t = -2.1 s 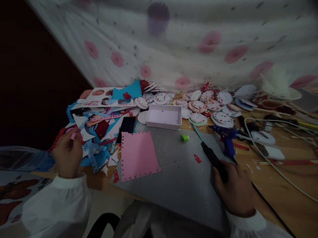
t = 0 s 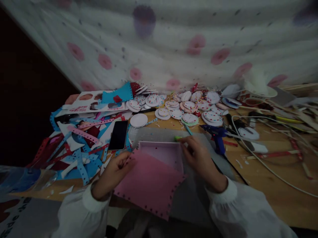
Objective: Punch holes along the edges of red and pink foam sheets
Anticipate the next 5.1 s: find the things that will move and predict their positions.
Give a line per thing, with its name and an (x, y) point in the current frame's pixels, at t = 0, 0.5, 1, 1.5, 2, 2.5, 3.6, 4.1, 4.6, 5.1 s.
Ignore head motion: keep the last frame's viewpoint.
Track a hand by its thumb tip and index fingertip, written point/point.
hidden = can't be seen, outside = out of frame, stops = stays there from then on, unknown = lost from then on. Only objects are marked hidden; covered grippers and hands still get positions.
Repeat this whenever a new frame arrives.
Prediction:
pink foam sheet with punched edges: (150, 183) (155, 173) (151, 170) (151, 173) (148, 177) (147, 176) (148, 182) (149, 183) (153, 184) hidden
small green hole punch: (178, 138) (182, 128) (163, 135) (160, 137) (157, 144) (157, 145) (156, 149) stops
shallow white box tray: (161, 155) (171, 165) stops
left hand: (138, 161)/(136, 164) (145, 145)/(142, 152) (150, 144)/(140, 148) (151, 145)/(146, 151) (146, 149)/(134, 153) (147, 147)/(135, 149) (152, 150)/(144, 158) (153, 151)/(145, 159) (162, 159)/(152, 156) unknown
right hand: (181, 148)/(176, 145) (180, 130)/(181, 124) (162, 133)/(160, 135) (159, 137)/(156, 139) (157, 146)/(155, 143) (157, 148)/(154, 143) (153, 158)/(152, 153) (153, 156)/(153, 152) (155, 156)/(153, 153) (152, 155)/(151, 152)

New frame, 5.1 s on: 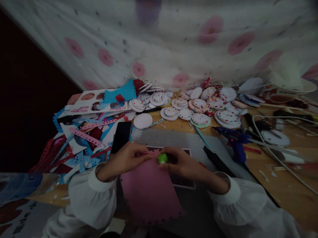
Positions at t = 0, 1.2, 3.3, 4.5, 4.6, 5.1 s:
pink foam sheet with punched edges: hidden (150, 190) (161, 193) (148, 184) stops
right hand: (157, 166)/(157, 160) (159, 170)/(159, 164) (165, 168)/(158, 164) (157, 174)/(156, 167) (158, 174)/(155, 167) (156, 172)/(154, 164)

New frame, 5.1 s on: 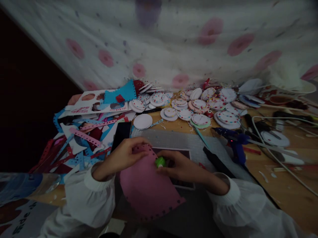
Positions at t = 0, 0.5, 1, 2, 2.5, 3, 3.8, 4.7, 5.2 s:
pink foam sheet with punched edges: (148, 185) (148, 185) (146, 185) (147, 184) (147, 185) (146, 184) (148, 184) (153, 188) (157, 193)
left hand: (147, 153)/(152, 147) (148, 151)/(151, 146) (148, 150)/(151, 146) (149, 150)/(151, 146) (148, 151)/(152, 146) (148, 151)/(151, 147) (148, 152)/(151, 153) (160, 160)/(158, 144) (171, 177)/(159, 160)
right hand: (156, 172)/(154, 165) (156, 174)/(155, 167) (155, 172)/(155, 164) (155, 173)/(154, 162) (155, 173)/(154, 161) (155, 174)/(155, 165) (156, 174)/(154, 164) (159, 170)/(158, 166) (161, 167)/(154, 162)

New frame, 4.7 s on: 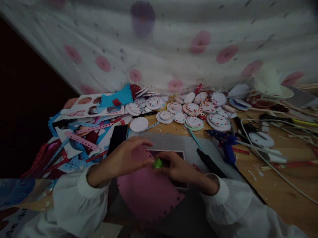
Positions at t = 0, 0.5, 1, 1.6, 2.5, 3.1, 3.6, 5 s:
pink foam sheet with punched edges: (148, 189) (152, 195) (153, 196) (142, 202) (144, 196) (169, 192) (169, 200) (169, 208)
small green hole punch: (158, 163) (159, 162) (158, 163) (156, 157) (167, 156) (175, 160) (166, 165) (164, 173)
left hand: (155, 161)/(153, 146) (166, 178)/(155, 162) (164, 178)/(154, 163) (146, 180)/(147, 182) (131, 169)/(130, 171) (150, 188)/(149, 188) (151, 194)/(147, 201) (166, 180)/(159, 171)
right hand: (154, 172)/(153, 168) (156, 168)/(150, 164) (157, 170)/(151, 165) (153, 157)/(153, 163) (165, 162)/(158, 156) (171, 170)/(170, 165) (164, 176)/(158, 164) (164, 183)/(155, 174)

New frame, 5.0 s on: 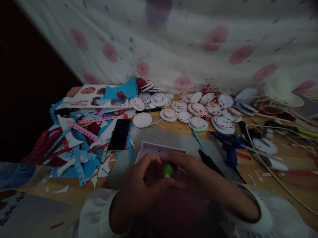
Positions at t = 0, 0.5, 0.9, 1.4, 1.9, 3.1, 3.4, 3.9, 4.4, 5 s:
pink foam sheet with punched edges: (171, 205) (167, 201) (166, 192) (172, 180) (175, 174) (178, 178) (176, 174) (177, 175) (178, 178) (177, 178)
small green hole punch: (168, 171) (147, 149) (150, 145) (161, 148) (164, 146) (165, 149) stops
left hand: (170, 177)/(163, 168) (145, 147)/(147, 149) (146, 138)/(152, 144) (165, 148)/(165, 147) (169, 146)/(168, 146) (172, 159)/(171, 149) (171, 157)/(169, 147) (173, 156)/(167, 152) (172, 159)/(168, 154) (174, 157)/(166, 154)
right hand: (167, 180)/(159, 170) (174, 174)/(167, 165) (169, 161)/(169, 165) (171, 148)/(176, 161) (173, 146)/(180, 161) (171, 145)/(172, 154) (177, 149)/(181, 159) (177, 151)/(179, 160) (177, 153)/(181, 163) (176, 152)/(182, 162)

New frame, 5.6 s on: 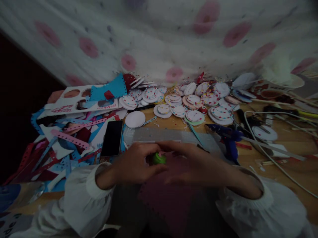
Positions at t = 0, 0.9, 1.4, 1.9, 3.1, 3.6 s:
pink foam sheet with punched edges: (168, 197) (167, 193) (166, 185) (173, 183) (177, 186) (178, 187)
small green hole punch: (159, 159) (158, 162) (153, 161) (144, 162) (155, 156) (155, 157)
left hand: (168, 166)/(165, 160) (166, 168)/(165, 161) (160, 174)/(158, 163) (149, 178)/(148, 162) (161, 163)/(158, 152) (163, 165)/(158, 159)
right hand: (165, 181)/(155, 149) (160, 168)/(150, 160) (171, 160)/(170, 166) (171, 158)/(171, 164) (171, 153)/(171, 163) (171, 155)/(171, 163)

